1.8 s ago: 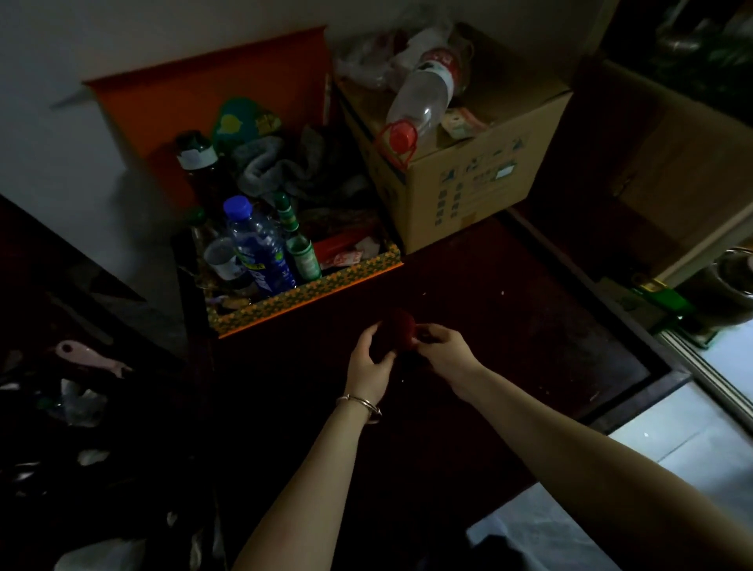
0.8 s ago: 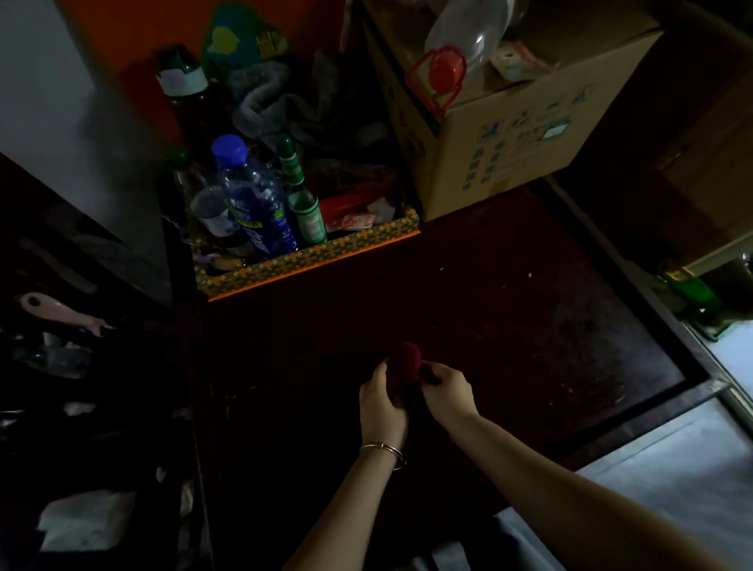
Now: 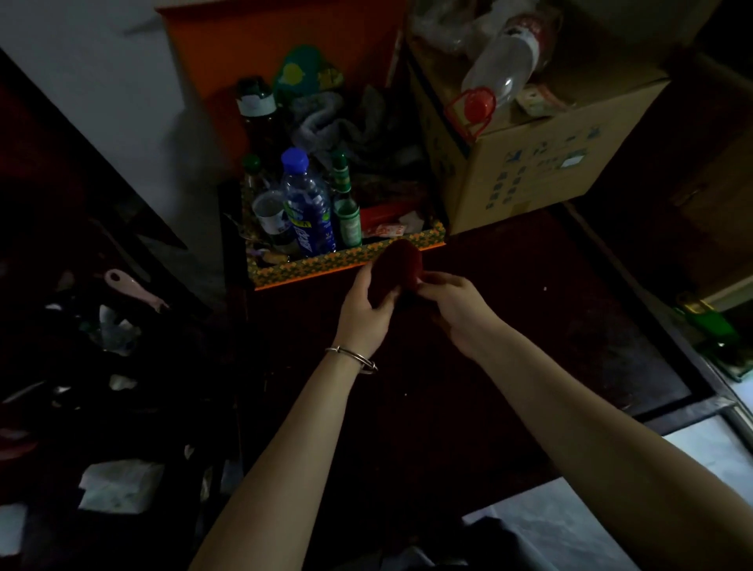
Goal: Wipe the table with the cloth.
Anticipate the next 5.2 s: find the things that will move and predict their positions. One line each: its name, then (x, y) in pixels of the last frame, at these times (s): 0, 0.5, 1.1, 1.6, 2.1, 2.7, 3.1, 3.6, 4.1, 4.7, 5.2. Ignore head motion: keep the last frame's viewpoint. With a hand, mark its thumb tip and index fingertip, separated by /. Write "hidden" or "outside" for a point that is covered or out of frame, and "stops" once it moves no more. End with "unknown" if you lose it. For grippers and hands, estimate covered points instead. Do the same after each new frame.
dark red cloth: (397, 270) (385, 355) (367, 368) (373, 368) (404, 358) (478, 352) (687, 369) outside outside outside outside
left hand: (397, 288)/(378, 256) (389, 370)/(373, 340) (373, 378)/(353, 352) (378, 380)/(359, 352) (408, 372)/(391, 341) (486, 371)/(481, 336) (708, 396)/(684, 354) outside outside outside outside
right hand: (412, 288)/(406, 278) (407, 372)/(397, 361) (405, 392)/(400, 382) (410, 395)/(402, 378) (428, 362)/(426, 348) (495, 359)/(495, 336) (709, 378)/(706, 363) outside outside outside outside

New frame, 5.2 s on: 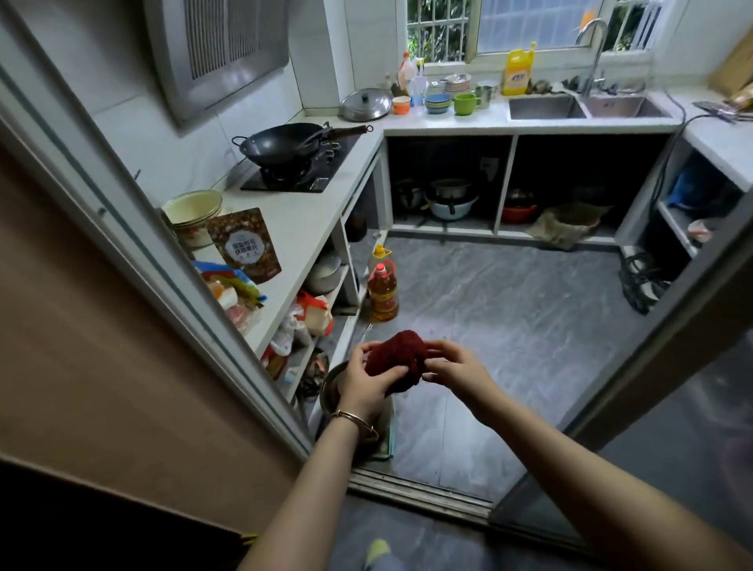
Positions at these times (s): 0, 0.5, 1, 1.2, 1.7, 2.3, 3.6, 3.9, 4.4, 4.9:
dark red cloth: (398, 358) (393, 269) (424, 235) (448, 210) (524, 167) (620, 135) outside outside outside outside
left hand: (403, 372)/(384, 348) (396, 272)/(383, 261) (427, 234)/(417, 227) (453, 210)/(443, 202) (526, 167)/(521, 158) (620, 135)/(620, 129) outside outside outside outside
right hand: (425, 364)/(414, 350) (402, 271)/(407, 266) (434, 245)/(436, 231) (460, 222)/(460, 207) (535, 178)/(538, 165) (627, 149)/(635, 137) outside outside outside outside

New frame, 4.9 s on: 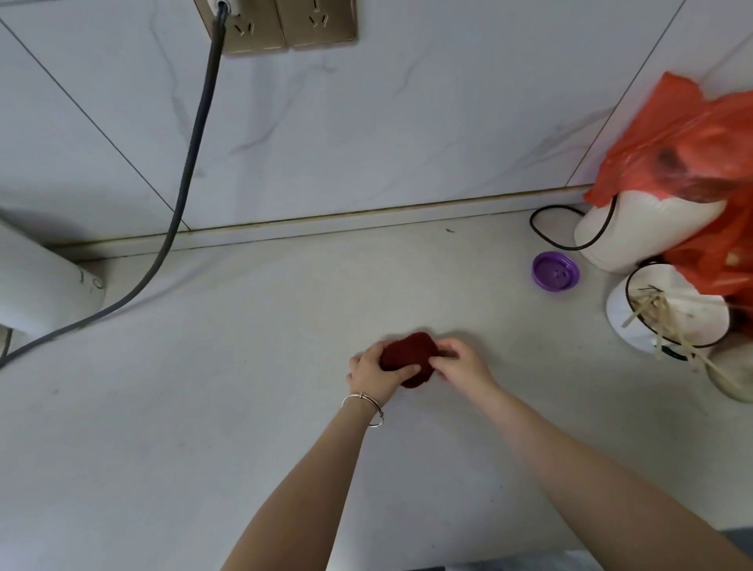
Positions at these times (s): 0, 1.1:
left hand: (420, 368)/(399, 343) (413, 375)/(381, 333)
right hand: (429, 361)/(428, 346) (449, 365)/(446, 340)

